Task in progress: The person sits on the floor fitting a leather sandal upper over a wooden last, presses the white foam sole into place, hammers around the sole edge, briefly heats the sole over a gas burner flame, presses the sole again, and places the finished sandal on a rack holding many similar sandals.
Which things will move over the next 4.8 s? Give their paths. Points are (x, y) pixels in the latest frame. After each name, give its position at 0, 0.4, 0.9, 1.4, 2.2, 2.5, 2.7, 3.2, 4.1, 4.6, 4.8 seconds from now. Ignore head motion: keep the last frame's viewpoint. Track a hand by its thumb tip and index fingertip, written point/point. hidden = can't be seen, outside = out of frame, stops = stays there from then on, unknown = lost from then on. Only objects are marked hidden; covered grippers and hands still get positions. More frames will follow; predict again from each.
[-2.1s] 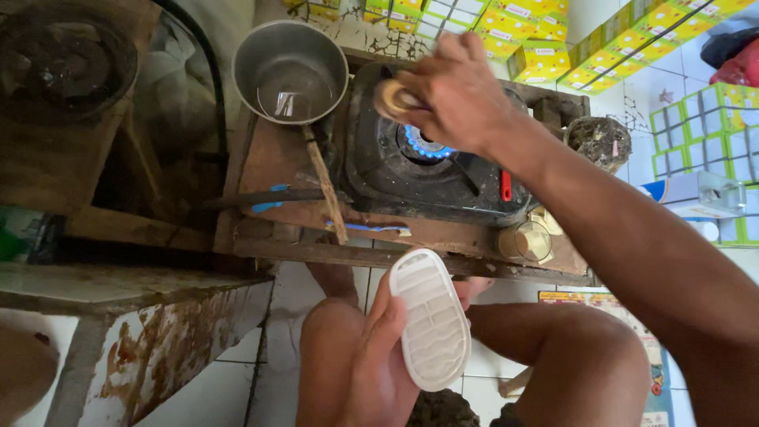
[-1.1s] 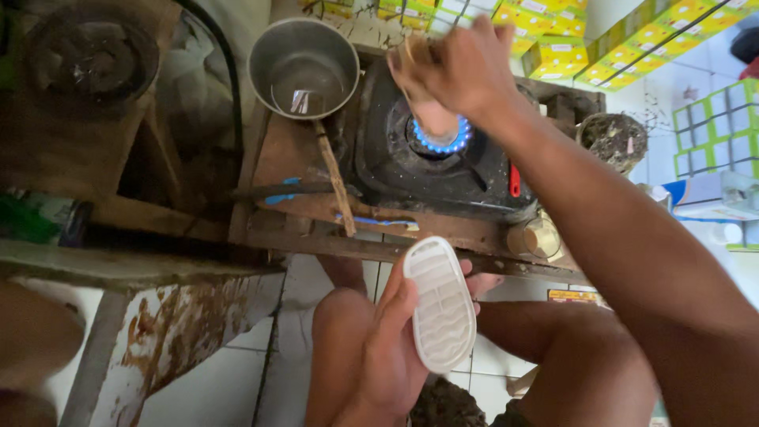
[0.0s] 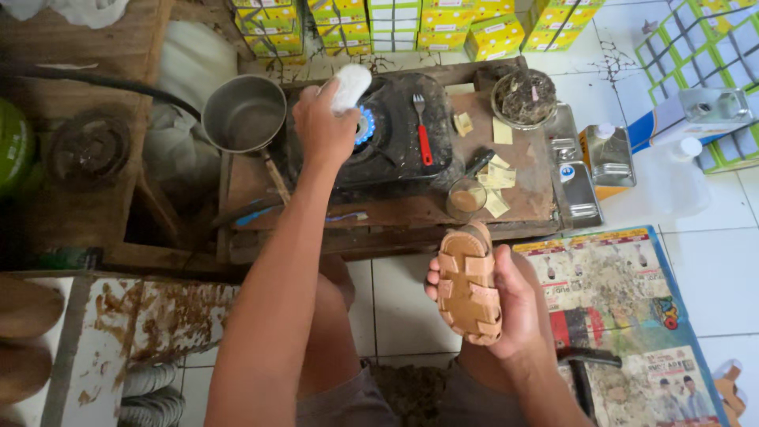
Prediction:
tan leather sandal upper on wooden last: (467, 285) (470, 277) (502, 364) (447, 393) (442, 410) outside outside outside outside outside outside
white foam sole: (349, 88) (340, 128) (398, 340) (403, 364) (408, 365) (414, 397) (413, 408) (410, 414) outside outside outside
left hand: (351, 109)/(332, 74) (344, 160)/(319, 121) (349, 317)/(401, 289) (381, 377)/(403, 332) (387, 388)/(409, 346) outside/(412, 379) outside/(412, 390) outside/(409, 397) outside/(404, 418) outside/(412, 415) outside/(418, 423)
right hand: (508, 245)/(445, 248) (506, 247)/(448, 243) (534, 331)/(470, 319) outside/(471, 360) outside/(461, 371) outside/(465, 410) outside/(468, 422) outside/(465, 426) outside outside/(469, 425) outside

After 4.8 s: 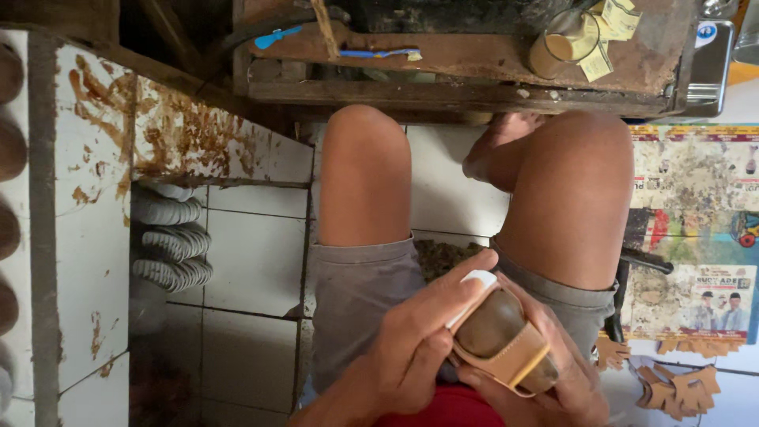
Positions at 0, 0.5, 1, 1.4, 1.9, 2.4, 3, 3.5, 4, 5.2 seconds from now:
tan leather sandal upper on wooden last: (503, 339) (536, 387) (513, 402) (500, 394) (498, 399) (495, 301) (522, 149) (517, 207) (474, 295) (560, 328)
white foam sole: (472, 297) (516, 324) (494, 349) (495, 334) (493, 348) (528, 289) (519, 176) (509, 232) (517, 277) (551, 279)
left hand: (442, 324)/(475, 280) (472, 386)/(507, 308) (471, 360)/(509, 331) (455, 339)/(489, 337) (465, 368)/(488, 352) (491, 307)/(490, 224) (536, 194)/(539, 121) (522, 241)/(529, 188) (454, 276)/(481, 218) (596, 404)/(568, 259)
right hand: (461, 364)/(535, 301) (546, 413)/(539, 400) (537, 418)/(548, 352) (512, 398)/(540, 344) (499, 401)/(535, 346) (486, 376)/(499, 302) (546, 201)/(563, 161) (543, 247)/(506, 245) (496, 358)/(521, 272) (601, 266)/(633, 232)

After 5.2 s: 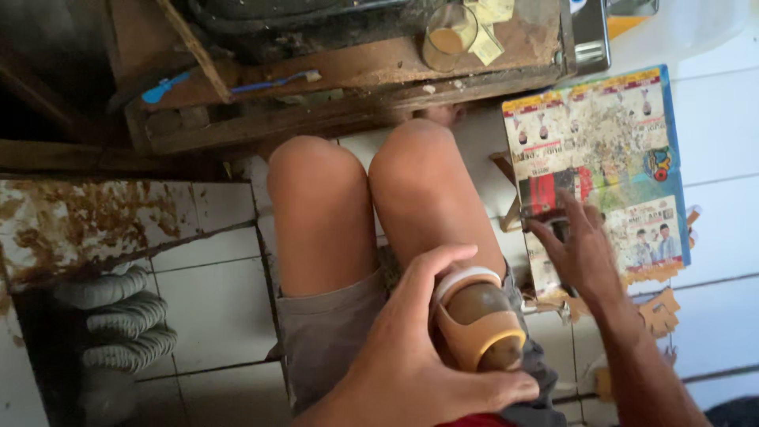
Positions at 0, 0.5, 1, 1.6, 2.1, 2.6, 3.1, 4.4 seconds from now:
tan leather sandal upper on wooden last: (482, 325) (414, 293) (412, 290) (403, 288) (402, 287) (422, 291) (434, 320) (422, 314)
white foam sole: (465, 279) (448, 272) (441, 267) (435, 267) (433, 261) (438, 248) (444, 294) (453, 288)
black cobbler's hammer: (557, 223) (585, 249) (547, 257) (552, 303) (555, 327) (574, 319) (553, 262) (577, 327)
left hand: (524, 392)/(477, 254) (395, 284)/(414, 225) (410, 289)/(418, 240) (376, 268)/(402, 220) (354, 247)/(379, 212) (333, 262)/(370, 231) (462, 365)/(446, 303) (414, 281)/(430, 269)
right hand: (536, 233)/(556, 194) (550, 246)/(523, 234) (502, 285)/(470, 266) (509, 331)/(480, 308) (523, 346)/(480, 322) (554, 326)/(516, 285) (541, 283)/(483, 288) (519, 351)/(493, 324)

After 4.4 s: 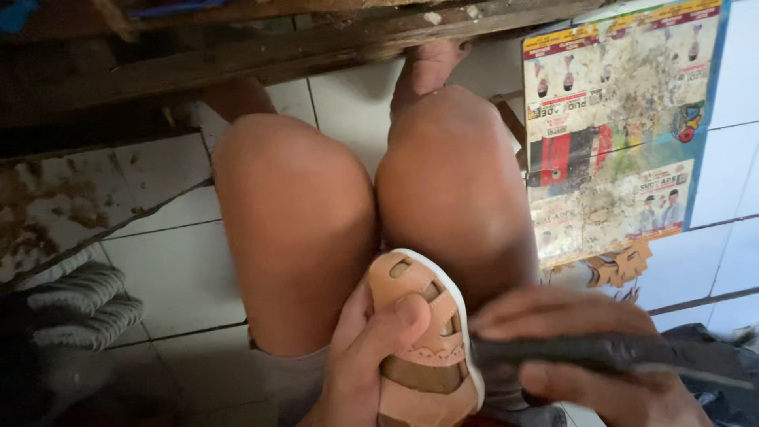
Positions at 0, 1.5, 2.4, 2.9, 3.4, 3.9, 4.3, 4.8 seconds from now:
tan leather sandal upper on wooden last: (421, 342) (406, 319) (409, 314) (413, 322) (425, 311) (446, 331) (457, 332) outside
white foam sole: (459, 308) (420, 254) (417, 248) (425, 254) (431, 271) (451, 294) (463, 297) (442, 344)
black cobbler's hammer: (605, 353) (593, 367) (591, 323) (598, 298) (616, 284) (644, 255) (649, 230) (690, 191)
left hand: (412, 306)/(428, 275) (415, 306)/(414, 266) (425, 308)/(412, 249) (432, 314)/(422, 262) (467, 337)/(438, 283) (489, 359)/(445, 292) (495, 365)/(460, 288) outside/(374, 271)
right hand: (531, 374)/(499, 335) (502, 378)/(480, 334) (514, 322)/(485, 281) (529, 314)/(484, 279) (545, 317)/(492, 283) (578, 312)/(522, 290) (563, 303)/(509, 287) (628, 239)/(544, 215)

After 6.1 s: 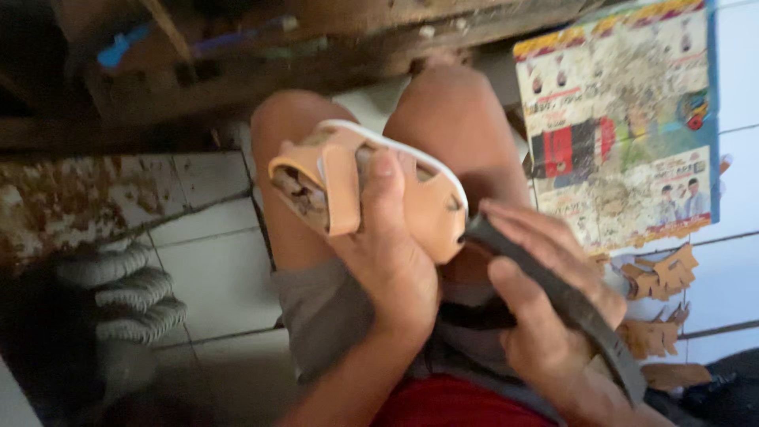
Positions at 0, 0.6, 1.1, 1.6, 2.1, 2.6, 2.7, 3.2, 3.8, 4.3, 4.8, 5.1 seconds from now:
tan leather sandal upper on wooden last: (368, 196) (367, 207) (367, 218) (375, 222) (383, 255) (380, 235) (380, 235) (380, 237) (385, 237) (388, 233) (481, 245) (517, 228)
white foam sole: (403, 149) (403, 167) (403, 178) (417, 172) (423, 222) (413, 198) (414, 199) (415, 197) (419, 199) (420, 203) (466, 193) (497, 178)
black cobbler's hammer: (557, 299) (583, 283) (578, 255) (574, 231) (610, 251) (572, 252) (570, 252) (548, 221) (572, 251) (562, 200) (587, 163) (613, 168)
left hand: (377, 161)/(314, 134) (398, 197)/(345, 146) (416, 232)/(360, 166) (428, 245)/(333, 162) (356, 242)/(357, 165) (375, 239)/(379, 171) (379, 240)/(385, 175) (393, 245)/(396, 186) (397, 238)/(400, 186) (420, 265)/(422, 193) (541, 324)/(482, 172) (576, 299)/(510, 156)
right hand: (496, 265)/(488, 232) (517, 283)/(497, 246) (518, 268)/(479, 246) (518, 249)/(482, 233) (564, 288)/(502, 263) (503, 275)/(475, 249) (500, 271)/(471, 243) (480, 236)/(447, 209) (489, 270)/(463, 240) (495, 261)/(459, 223) (570, 161)/(593, 136) (540, 246)/(585, 157)

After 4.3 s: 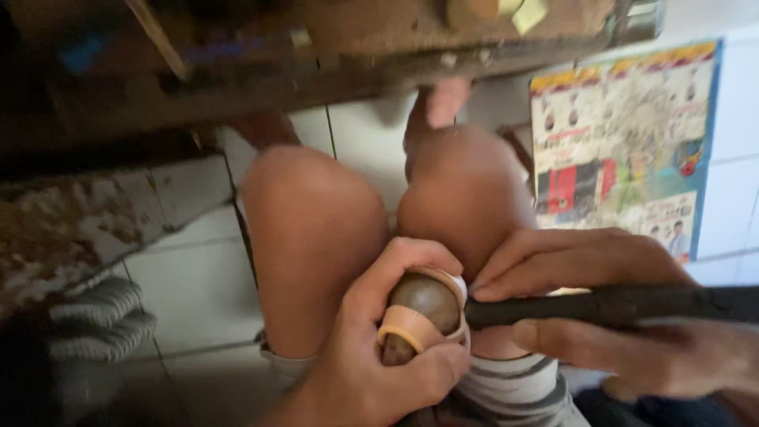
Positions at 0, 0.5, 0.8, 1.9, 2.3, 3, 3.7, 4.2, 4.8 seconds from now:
tan leather sandal upper on wooden last: (422, 318) (524, 340) (560, 323) (560, 426) (568, 355) (582, 233) (600, 357) (598, 400) (579, 385)
white foam sole: (459, 287) (511, 284) (544, 269) (559, 368) (595, 347) (568, 298) (542, 342) (591, 350) (571, 330)
black cobbler's hammer: (617, 307) (583, 196) (634, 235) stops
left hand: (461, 363)/(459, 272) outside/(525, 256) (619, 406)/(555, 241) outside/(552, 309) (592, 320)/(577, 279) (586, 299)/(581, 251) (595, 414)/(634, 286) outside/(598, 368) outside/(537, 385)
right hand: (539, 362)/(501, 315) (568, 194)/(592, 171) (557, 308)/(615, 229) outside/(544, 318) (542, 398)/outside (570, 295)/(593, 212) (545, 364)/(575, 286) (587, 372)/(643, 376) (545, 367)/(628, 364)

